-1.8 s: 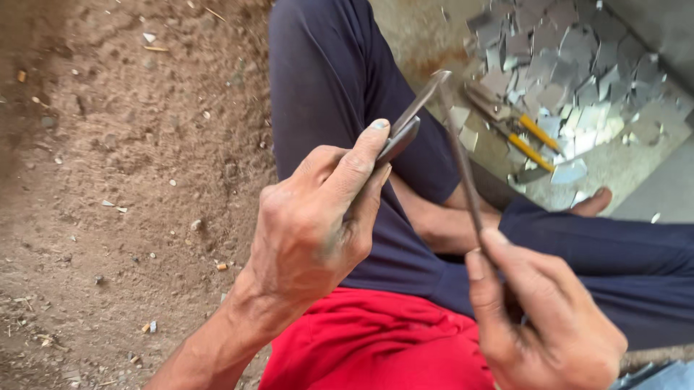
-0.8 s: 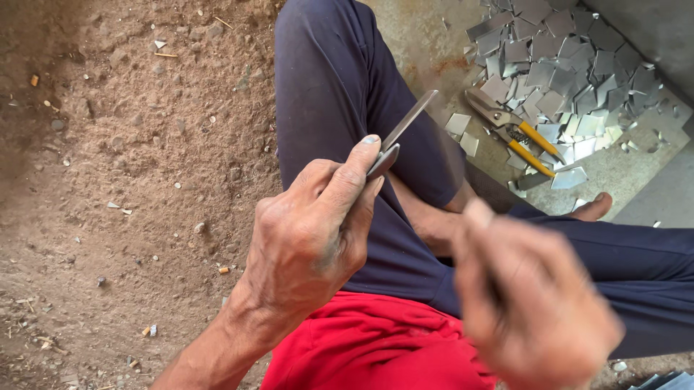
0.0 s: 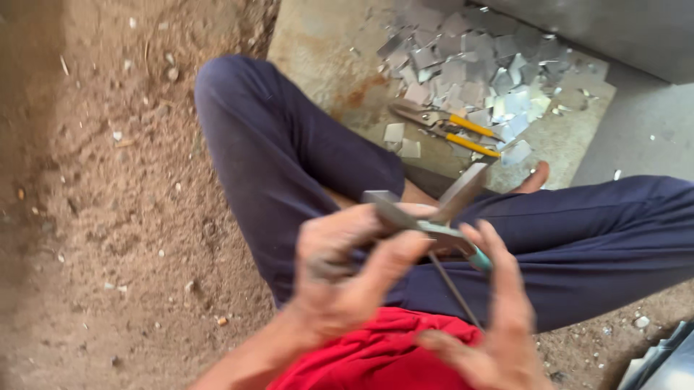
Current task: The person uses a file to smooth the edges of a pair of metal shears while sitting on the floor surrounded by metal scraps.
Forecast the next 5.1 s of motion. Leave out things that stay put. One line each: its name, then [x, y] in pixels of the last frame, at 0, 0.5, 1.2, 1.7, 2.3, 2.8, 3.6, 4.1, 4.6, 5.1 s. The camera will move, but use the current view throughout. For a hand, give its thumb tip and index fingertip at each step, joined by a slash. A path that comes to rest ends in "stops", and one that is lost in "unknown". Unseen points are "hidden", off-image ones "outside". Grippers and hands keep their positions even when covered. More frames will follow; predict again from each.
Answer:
teal-handled metal shears: [432, 225] [465, 257] [471, 259] [459, 252] [476, 263] [487, 240] [502, 247] [596, 310] [485, 267] [471, 260]
small sheet metal piece: hidden hidden [486, 128] [493, 192] [478, 203] hidden hidden hidden hidden hidden
small sheet metal piece: hidden hidden hidden hidden hidden hidden hidden hidden [495, 168] [508, 192]
left hand: [419, 234]/[424, 210] [435, 111]/[428, 116] [457, 132]/[458, 132] [481, 192]/[471, 190] [480, 199]/[471, 199] [481, 214]/[483, 222] [494, 259]/[497, 246] [412, 95]/[414, 88] [487, 170]/[487, 162] [500, 194]/[500, 187]
right hand: [423, 336]/[491, 234] [445, 322]/[415, 273] [454, 327]/[433, 296] [447, 320]/[429, 275] [443, 321]/[437, 301] [462, 331]/[445, 273] [459, 310]/[440, 294] [495, 339]/[503, 308] [451, 331]/[439, 279] [445, 328]/[434, 275]

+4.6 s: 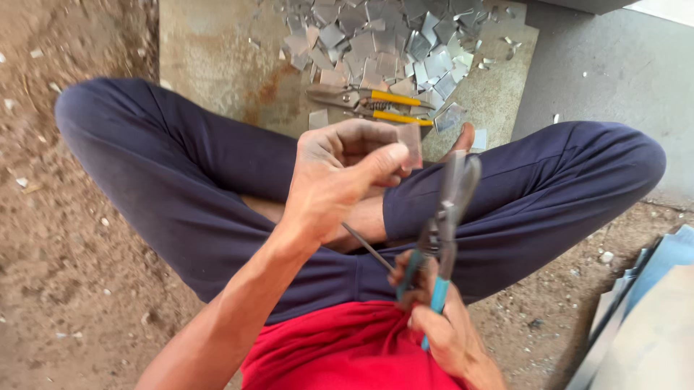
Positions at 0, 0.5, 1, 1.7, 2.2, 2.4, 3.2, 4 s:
teal-handled metal shears: [442, 241] [423, 239] [423, 240] [422, 235] [422, 232] [446, 217] [293, 157] [296, 225]
thin metal file: [374, 252] [374, 252] [374, 252] [374, 252] [375, 257] [375, 258] [376, 264] [322, 234]
small sheet metal piece: [409, 145] [422, 172] [426, 176] [422, 185] [423, 189] [420, 199] hidden hidden
left hand: [399, 151]/[401, 139] [412, 177]/[415, 167] [415, 179]/[419, 170] [415, 184]/[419, 182] [413, 192]/[415, 184] [416, 190]/[418, 181] [286, 188]/[290, 175] [296, 243]/[290, 200]
right hand: [417, 315]/[400, 263] [406, 317]/[390, 263] [408, 311]/[393, 275] [402, 305]/[389, 274] [411, 307]/[397, 281] [413, 288]/[408, 275] [383, 279]/[396, 262] [375, 282]/[378, 253]

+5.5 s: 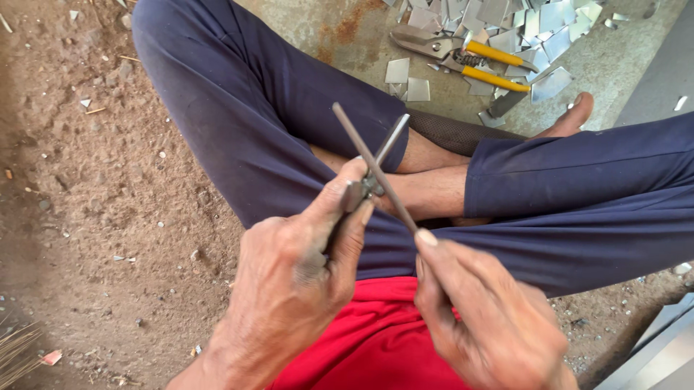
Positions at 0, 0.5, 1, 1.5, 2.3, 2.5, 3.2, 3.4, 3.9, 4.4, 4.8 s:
teal-handled metal shears: [367, 186] [361, 186] [356, 189] [352, 189] [390, 219] [396, 224] [354, 198] [335, 189] [344, 182] [340, 189] [334, 185]
thin metal file: [382, 179] [399, 110] [405, 103] [370, 170] [420, 203] [453, 218] [509, 195] [457, 189] [373, 211] [397, 121] [357, 196]
left hand: [365, 205]/[358, 163] [356, 206]/[359, 160] [354, 210]/[356, 162] [349, 207]/[353, 163] [370, 191]/[392, 194] [423, 272]/[395, 197] [354, 220]/[363, 177] [336, 205]/[334, 157] [348, 197]/[348, 170] [344, 202]/[344, 170] [342, 191]/[343, 170]
right hand: [431, 254]/[433, 233] [428, 187]/[436, 162] [431, 171]/[439, 145] [408, 236]/[414, 219] [445, 288]/[426, 249] [454, 302]/[454, 261] [508, 259]/[516, 225] [472, 269]/[488, 229] [404, 264]/[414, 237] [419, 185]/[429, 153] [382, 243]/[392, 225]

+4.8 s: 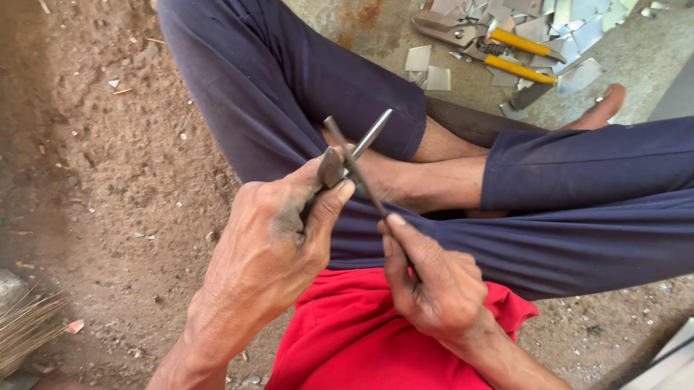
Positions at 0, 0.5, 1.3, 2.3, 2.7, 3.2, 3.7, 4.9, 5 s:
teal-handled metal shears: [340, 171] [338, 175] [331, 174] [373, 184] [417, 170] [432, 152] [463, 193] [464, 166] [462, 163]
thin metal file: [362, 182] [374, 138] [357, 189] [475, 119] stops
left hand: [348, 178]/[350, 157] [343, 183]/[346, 154] [341, 185]/[341, 166] [377, 163]/[420, 166] [425, 181]/[443, 169] [437, 174]/[447, 155] [453, 202]/[485, 172] [471, 201]/[461, 187] [467, 176]/[461, 177]
right hand: [389, 233]/[399, 214] [401, 203]/[410, 180] [382, 230]/[393, 219] [382, 241]/[358, 225] [455, 255]/[439, 253] [455, 239]/[444, 259] [394, 277]/[426, 218] [513, 250]/[503, 286] [505, 254]/[494, 283]

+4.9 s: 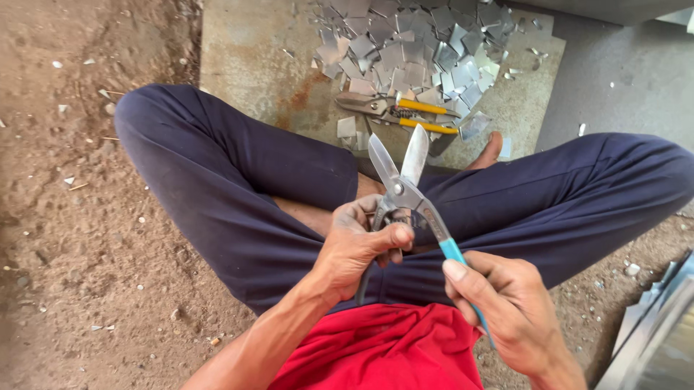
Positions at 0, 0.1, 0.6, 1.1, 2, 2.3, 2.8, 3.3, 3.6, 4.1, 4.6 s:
teal-handled metal shears: [403, 204] [402, 201] [376, 224] [391, 218] [430, 222] [467, 248] [443, 300] [421, 289] stops
thin metal file: [389, 170] [389, 170] [389, 170] [389, 170] [389, 170] [403, 192] [433, 68] [344, 91] [361, 93] [373, 117] [381, 121]
left hand: [410, 232]/[403, 221] [401, 212]/[401, 213] [410, 213]/[394, 222] [410, 261]/[408, 221] [472, 263]/[458, 227] [382, 161]/[410, 139] [387, 91]/[390, 80] [382, 98]/[384, 86] [345, 100]/[348, 81] [341, 119]/[360, 77] [344, 112]/[360, 78]
right hand: [451, 267]/[452, 300] [447, 271]/[447, 299] [432, 269]/[428, 313] [441, 273]/[430, 306] [410, 289]/[412, 294] [466, 313]/[452, 285] [466, 353]/[483, 301] [508, 163]/[514, 142] [448, 132]/[446, 128] [400, 133]/[402, 131] [409, 135]/[412, 133]

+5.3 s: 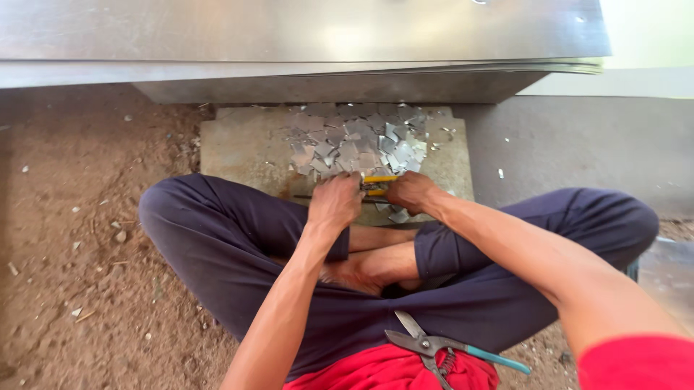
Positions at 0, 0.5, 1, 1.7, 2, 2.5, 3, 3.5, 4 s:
yellow-handled snips: [372, 185] [373, 179] [429, 172] [429, 172] [429, 172] [384, 175] [387, 184] [368, 187] [368, 187]
dark flat metal piece: hidden hidden [399, 170] [360, 183] [360, 183] [360, 183] [354, 185] [348, 186] [362, 185]
left hand: [363, 195]/[355, 182] [369, 248]/[368, 238] [377, 230]/[374, 222] [374, 189]/[366, 187] [388, 202]/[405, 183] [393, 218]/[419, 200] [380, 196]/[384, 170] [334, 199]/[337, 171] [351, 198]/[353, 175]
right hand: [409, 204]/[403, 200] [401, 206]/[408, 198] [402, 166]/[395, 169] [448, 144]/[453, 142] [496, 170]/[506, 168] [495, 168]/[500, 168] [489, 172]/[490, 172] [487, 176]/[495, 179] [478, 177]/[482, 177]

